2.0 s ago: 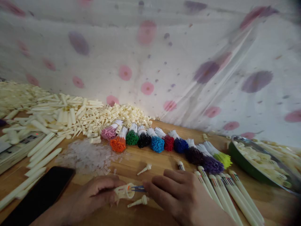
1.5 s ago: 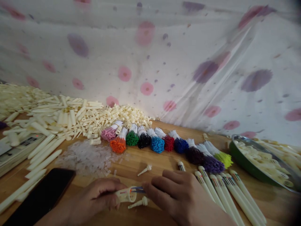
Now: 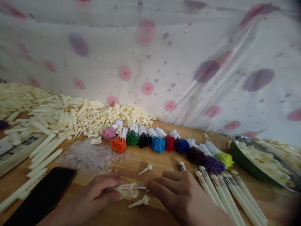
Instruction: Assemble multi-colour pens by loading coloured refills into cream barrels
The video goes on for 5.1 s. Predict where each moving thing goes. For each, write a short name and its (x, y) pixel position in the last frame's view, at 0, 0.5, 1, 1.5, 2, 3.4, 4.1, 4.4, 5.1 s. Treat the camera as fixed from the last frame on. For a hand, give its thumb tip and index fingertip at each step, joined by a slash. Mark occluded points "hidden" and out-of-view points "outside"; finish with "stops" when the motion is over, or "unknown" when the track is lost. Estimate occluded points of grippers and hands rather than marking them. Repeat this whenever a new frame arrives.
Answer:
cream slotted pen barrel: (120, 190) (121, 187) (117, 176) (104, 163) (104, 162) (121, 178) (122, 183) (122, 184) (124, 188)
dark blue tweezers: (144, 188) (145, 188) (155, 163) (161, 167) hidden (154, 163) stops
green pen refill: hidden hidden hidden hidden hidden (151, 179) (144, 182) (146, 183) (137, 189)
left hand: (122, 192)/(131, 187) (122, 189)/(131, 180) (119, 179)/(123, 170) (115, 161)/(110, 162) (114, 161)/(109, 161) (121, 180)/(124, 179) (123, 185)/(125, 184) (123, 186)/(126, 186) (124, 189)/(128, 189)
right hand: (152, 193)/(147, 194) (151, 190)/(146, 194) (156, 163)/(157, 165) (160, 156)/(162, 162) (131, 134)/(138, 133) (165, 178)/(172, 187) (151, 179)/(157, 191) (153, 181)/(161, 192) (134, 184)/(142, 197)

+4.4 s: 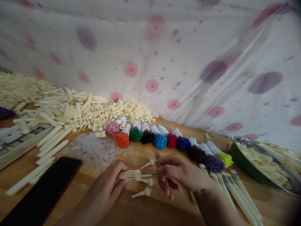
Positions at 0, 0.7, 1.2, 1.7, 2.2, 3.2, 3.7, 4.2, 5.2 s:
dark blue tweezers: (158, 156) (158, 156) (158, 156) (168, 159) (153, 186) (150, 183) (152, 182) (151, 182) (157, 184)
green pen refill: (150, 175) (142, 180) hidden hidden hidden hidden hidden hidden hidden
left hand: (127, 177)/(130, 177) (128, 180)/(132, 180) (127, 179)/(127, 176) (121, 178)/(126, 173) (119, 173)/(124, 171) (122, 175)/(127, 170) (123, 179)/(134, 169) (124, 179)/(136, 170) (127, 181)/(137, 172)
right hand: (158, 174)/(165, 184) (140, 174)/(146, 187) (161, 160)/(166, 161) (167, 161)/(163, 159) (154, 192)/(144, 186) (155, 187)/(148, 194) (161, 187)/(150, 187) (161, 192)/(148, 184) (160, 189)/(150, 184)

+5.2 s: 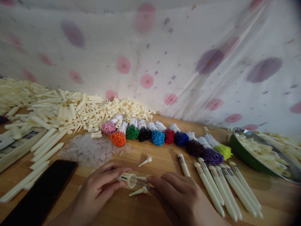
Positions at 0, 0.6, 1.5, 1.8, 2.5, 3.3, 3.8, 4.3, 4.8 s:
cream slotted pen barrel: (124, 178) (124, 179) (125, 180) (126, 181) (115, 168) (117, 170) (118, 172) (120, 171) (120, 170)
dark blue tweezers: (147, 184) (148, 184) (146, 184) (144, 184) (160, 157) (163, 166) stops
left hand: (122, 181)/(132, 171) (122, 180)/(130, 171) (120, 182)/(131, 171) (118, 181)/(130, 170) (118, 169)/(118, 167) (123, 172)/(121, 168) (125, 174)/(123, 170) stops
right hand: (154, 188)/(145, 183) (153, 189)/(145, 182) (157, 189)/(146, 185) (159, 191)/(147, 185) (163, 158)/(164, 162) (145, 127)/(148, 125) (146, 128)/(148, 125) (148, 131)/(150, 129) (151, 133)/(152, 133)

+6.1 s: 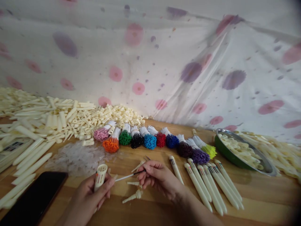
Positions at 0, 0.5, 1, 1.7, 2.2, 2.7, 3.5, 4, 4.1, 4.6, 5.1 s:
cream slotted pen barrel: (100, 179) (108, 187) (115, 194) (116, 195) (116, 195) (117, 197) (110, 186) (109, 180) (109, 180) (112, 180) (114, 189)
dark blue tweezers: (147, 159) (147, 159) (147, 159) (147, 159) (147, 159) (147, 159) (153, 159) (135, 186) (138, 185) (137, 186) (131, 188)
black pen refill: (131, 176) (144, 176) (133, 191) (132, 193) (130, 195) (125, 199) hidden hidden hidden hidden hidden
left hand: (115, 178)/(112, 187) (109, 188)/(117, 184) (107, 196)/(120, 188) (107, 199)/(121, 190) (107, 199)/(121, 191) (111, 201)/(124, 196) (104, 188)/(117, 180) (101, 181)/(114, 173) (102, 181)/(114, 173) (102, 182)/(115, 172) (106, 190)/(118, 180)
right hand: (145, 166)/(138, 171) (172, 166)/(167, 168) (156, 186)/(149, 189) (149, 194)/(141, 199) (145, 195)/(137, 200) (129, 206)/(125, 193) (154, 159)/(153, 162) (132, 186)/(127, 186) (133, 185)/(128, 185) (133, 186)/(129, 190) (137, 188)/(132, 196)

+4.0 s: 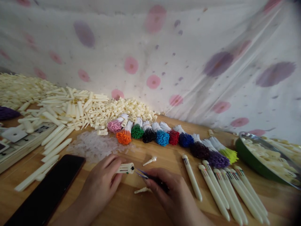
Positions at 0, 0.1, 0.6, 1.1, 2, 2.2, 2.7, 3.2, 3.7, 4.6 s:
cream slotted pen barrel: (123, 169) (123, 169) (125, 170) (128, 178) (129, 181) (127, 175) (121, 167) (123, 170) (124, 171) (131, 174)
dark blue tweezers: (151, 180) (154, 178) (153, 180) (146, 181) (146, 182) (161, 163) (170, 164) stops
left hand: (116, 169)/(127, 164) (116, 169)/(128, 164) (116, 170)/(128, 163) (120, 178)/(131, 170) (122, 181)/(134, 175) (122, 176)/(132, 169) (123, 168)/(127, 162) (123, 169)/(128, 163) (124, 171)/(129, 165) (126, 174)/(136, 167)
right hand: (146, 179)/(141, 178) (147, 178)/(142, 177) (147, 179)/(143, 182) (152, 182)/(146, 189) (156, 188)/(148, 186) (161, 164)/(161, 165) (169, 141)/(170, 145) (164, 130)/(166, 130) (161, 130)/(162, 131) (183, 184)/(190, 193)

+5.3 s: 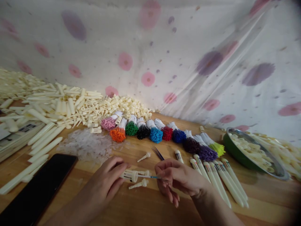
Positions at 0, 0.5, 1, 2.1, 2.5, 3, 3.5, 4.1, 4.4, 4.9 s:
cream slotted pen barrel: (127, 175) (128, 177) (130, 179) (121, 173) (123, 174) (123, 175) (123, 175) (124, 176) (126, 178) (127, 180)
dark blue tweezers: (160, 156) (160, 156) (160, 156) (152, 183) (148, 185) (147, 185) (147, 186) (144, 187) (145, 184) (149, 184)
light blue pen refill: (147, 176) (147, 179) (140, 180) hidden hidden hidden hidden hidden hidden hidden
left hand: (120, 174)/(132, 166) (121, 176)/(134, 168) (124, 178)/(137, 171) (121, 172)/(130, 166) (120, 173)/(131, 167) (120, 174)/(131, 167) (118, 173)/(131, 165) (120, 173)/(131, 165) (121, 176)/(134, 166) (124, 184)/(137, 165)
right hand: (161, 177)/(167, 184) (155, 178)/(161, 187) (140, 175)/(145, 189) (151, 184)/(147, 185) (144, 184)/(140, 187) (145, 185)/(140, 188) (145, 185)/(140, 189) (146, 184)/(141, 192) (149, 184)/(145, 192) (154, 186)/(149, 195)

